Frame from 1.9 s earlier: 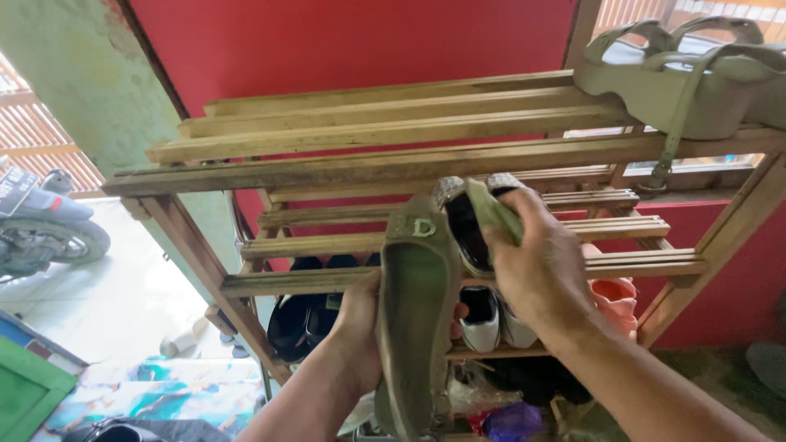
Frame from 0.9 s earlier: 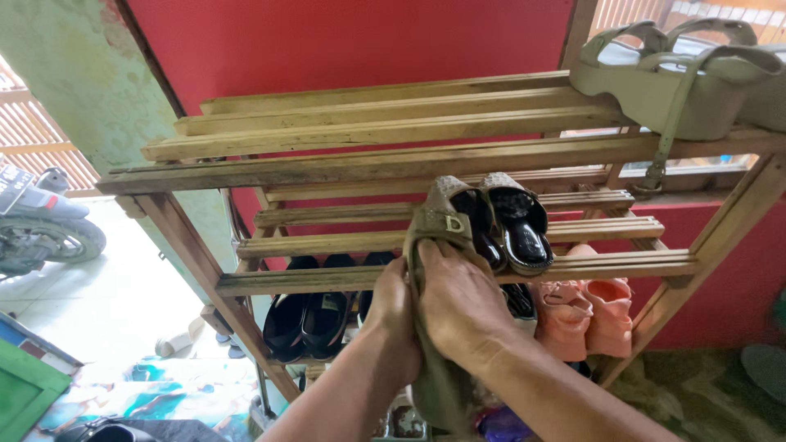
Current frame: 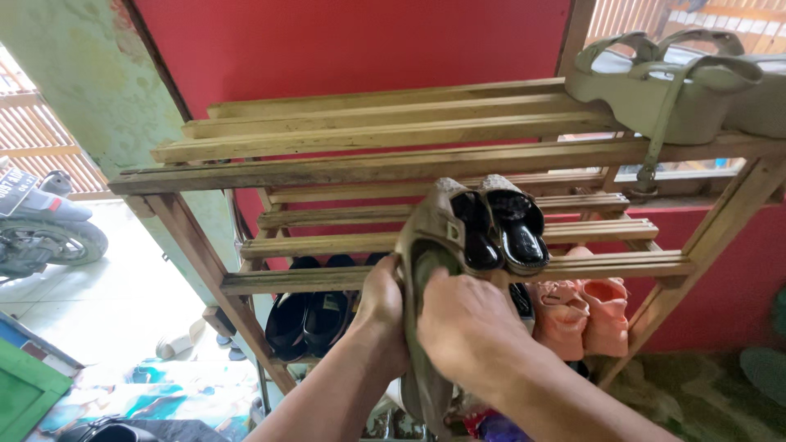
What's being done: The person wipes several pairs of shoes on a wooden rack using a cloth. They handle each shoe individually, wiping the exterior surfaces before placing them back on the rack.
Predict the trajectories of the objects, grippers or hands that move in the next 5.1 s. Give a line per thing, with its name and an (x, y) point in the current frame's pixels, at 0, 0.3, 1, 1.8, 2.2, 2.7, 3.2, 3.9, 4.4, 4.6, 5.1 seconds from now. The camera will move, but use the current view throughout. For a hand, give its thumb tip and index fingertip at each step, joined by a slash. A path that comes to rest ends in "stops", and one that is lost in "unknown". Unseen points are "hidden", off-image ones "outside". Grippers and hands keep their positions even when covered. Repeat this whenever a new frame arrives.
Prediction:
taupe slingback heel with D buckle: (427, 301) (438, 319) (426, 315) (401, 288) (392, 280) (397, 272) (410, 281) (375, 299) (404, 294) (474, 287) (673, 225)
olive green cloth: (430, 270) (429, 265) (415, 273) (400, 281) (405, 287) (415, 274) (441, 336) (448, 386) (420, 438) (469, 426) (672, 326)
left hand: (396, 253)/(452, 258) (403, 272)/(450, 275) (391, 271)/(442, 284) (370, 264)/(414, 265) (363, 253)/(409, 247) (364, 238)/(409, 232) (371, 244)/(412, 241) (353, 261)/(398, 255) (380, 248)/(422, 242) (441, 248)/(488, 248) (583, 288)/(575, 250)
right hand: (441, 307)/(443, 299) (429, 275)/(424, 284) (420, 297)/(411, 270) (412, 321)/(409, 297) (405, 313)/(416, 294) (435, 286)/(429, 277) (429, 291)/(418, 299) (463, 354)/(443, 331) (392, 390)/(441, 341) (458, 365)/(517, 346) (656, 283)/(693, 268)

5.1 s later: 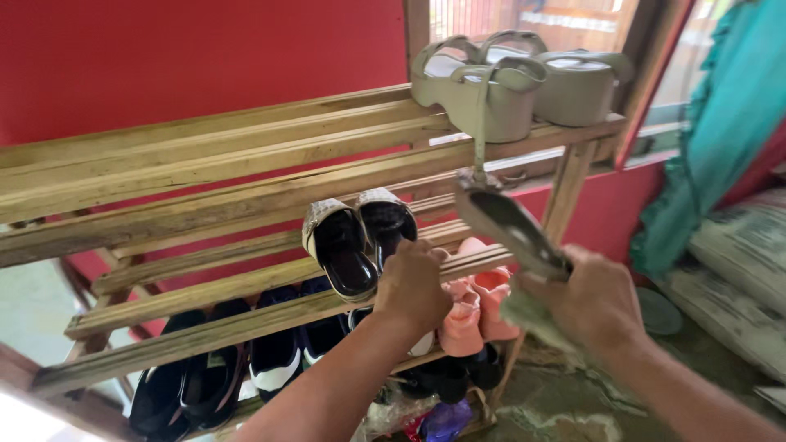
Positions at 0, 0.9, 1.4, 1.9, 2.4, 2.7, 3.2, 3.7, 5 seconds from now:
taupe slingback heel with D buckle: (511, 228) (503, 199) (516, 195) (505, 201) stops
olive green cloth: (536, 319) (515, 264) (529, 270) (482, 349) outside outside outside outside outside
left hand: (457, 297)/(445, 259) (441, 276)/(444, 269) (456, 287)/(448, 275) (478, 313)/(472, 299) outside/(344, 425) outside outside outside outside
right hand: (515, 280)/(545, 258) (506, 228)/(534, 207) (515, 234)/(554, 200) (464, 309)/(458, 316) (327, 400)/(326, 421) outside outside outside outside

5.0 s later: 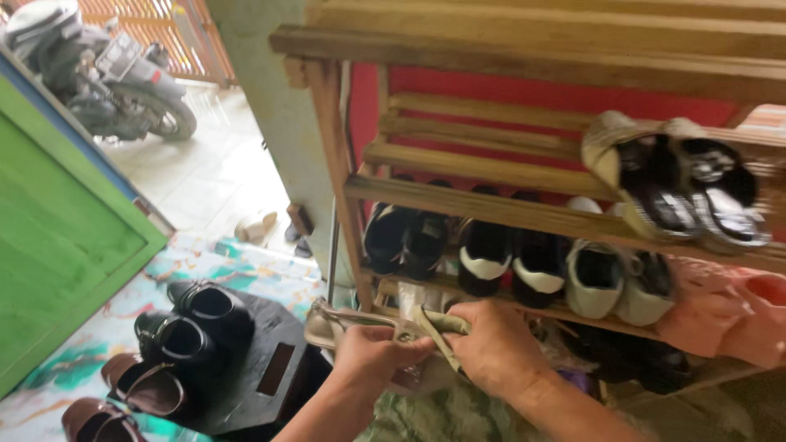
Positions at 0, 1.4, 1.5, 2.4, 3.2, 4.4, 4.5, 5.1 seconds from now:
taupe slingback heel with D buckle: (375, 341) (702, 318) (724, 322) (716, 300) (781, 312) outside outside outside
olive green cloth: (440, 331) outside (777, 277) outside (751, 371) outside outside outside
left hand: (433, 338)/(432, 345) (657, 255)/(725, 274) (698, 252)/(756, 279) (738, 233)/(755, 241) (784, 211)/outside (747, 283)/(774, 284) (769, 280)/(780, 293) outside
right hand: (450, 339)/(446, 326) (785, 312)/(772, 251) (777, 309)/(769, 243) outside (772, 365)/(736, 379) outside outside outside

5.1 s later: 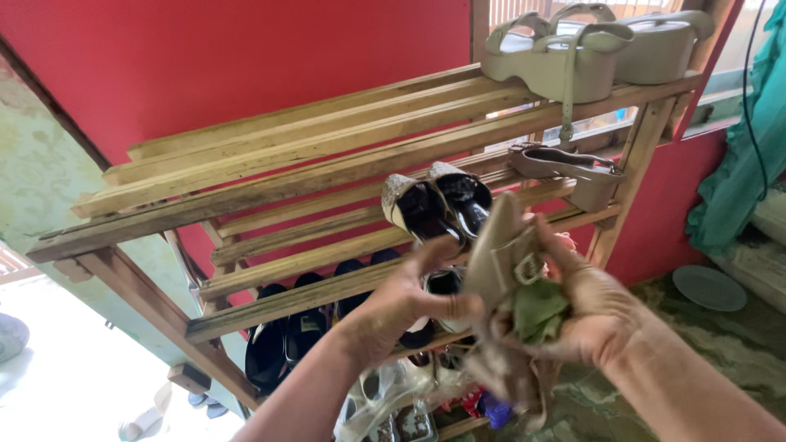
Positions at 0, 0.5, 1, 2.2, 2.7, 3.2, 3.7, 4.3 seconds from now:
taupe slingback heel with D buckle: (506, 307) (470, 300) (463, 315) (443, 328) (428, 333) (454, 318) (432, 304) (429, 323)
olive green cloth: (538, 311) (494, 278) (473, 290) (443, 307) (513, 244) (504, 250) (444, 286) (430, 302)
left hand: (486, 314)/(462, 239) (417, 219)/(502, 254) (428, 222)/(499, 258) (406, 246)/(462, 271) (374, 254)/(445, 278) (399, 234)/(469, 256) (380, 230)/(437, 235) (389, 261)/(448, 271)
right hand: (536, 209)/(484, 247) (503, 304)/(503, 260) (492, 326)/(467, 285) (467, 343)/(451, 325) (511, 264)/(520, 265) (487, 286)/(496, 284) (476, 322)/(452, 273) (435, 350)/(433, 332)

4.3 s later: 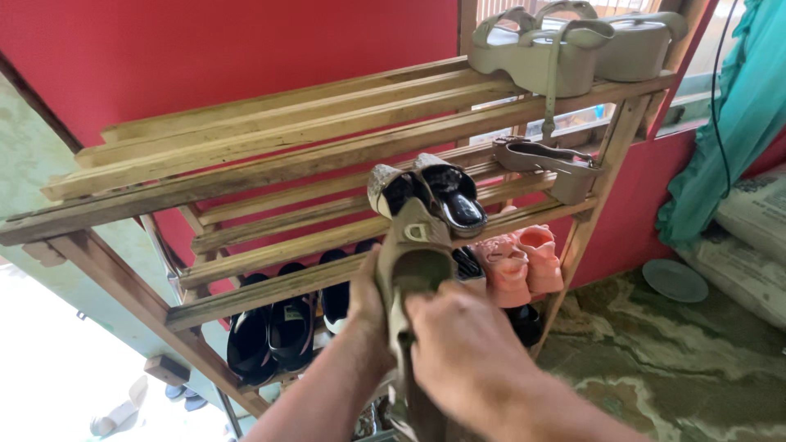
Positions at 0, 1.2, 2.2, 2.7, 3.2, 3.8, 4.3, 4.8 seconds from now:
taupe slingback heel with D buckle: (415, 307) (392, 293) (426, 293) (406, 289) (394, 301) (412, 318) (439, 320) (406, 299)
olive green cloth: (418, 285) (389, 286) (426, 249) (400, 282) (412, 276) (403, 263) (430, 220) (394, 257)
left hand: (377, 247)/(434, 256) (355, 214)/(393, 229) (379, 229)/(447, 246) (381, 238)/(438, 261) (346, 231)/(407, 247) (373, 242)/(434, 253) (400, 238)/(454, 249) (370, 238)/(437, 239)
right hand: (423, 331)/(420, 314) (370, 305)/(382, 299) (401, 248)/(404, 246) (377, 269)/(384, 265) (424, 310)/(413, 271) (425, 286)/(398, 249) (426, 237)/(425, 222) (416, 283)/(398, 253)

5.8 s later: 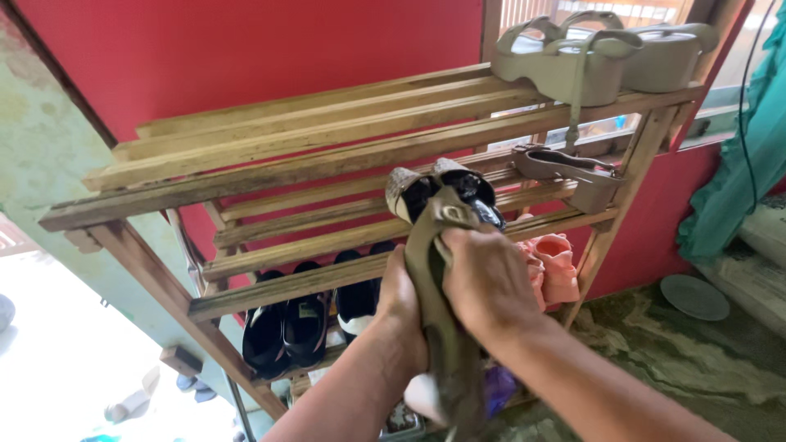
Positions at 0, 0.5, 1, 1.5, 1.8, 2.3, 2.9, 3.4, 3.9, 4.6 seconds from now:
taupe slingback heel with D buckle: (442, 307) (412, 296) (402, 285) (397, 312) (401, 316) (366, 274) (490, 218) (544, 195) (542, 178) (531, 184)
olive green cloth: (442, 252) (411, 294) (392, 291) (385, 266) (378, 263) (428, 337) (603, 323) (590, 276) (564, 235) (551, 243)
left hand: (399, 249)/(458, 260) (366, 248)/(408, 235) (356, 254)/(399, 237) (358, 259)/(408, 259) (357, 258)/(405, 248) (306, 243)/(348, 220) (424, 182)/(461, 174) (486, 175)/(531, 165) (513, 226)/(501, 212) (511, 226)/(499, 209)
right hand: (449, 267)/(442, 257) (416, 324)/(413, 301) (411, 321)/(398, 297) (392, 281)/(392, 269) (379, 275)/(378, 258) (435, 334)/(417, 313) (587, 326)/(581, 286) (565, 233)/(568, 220) (543, 204)/(568, 184) (532, 212)/(550, 203)

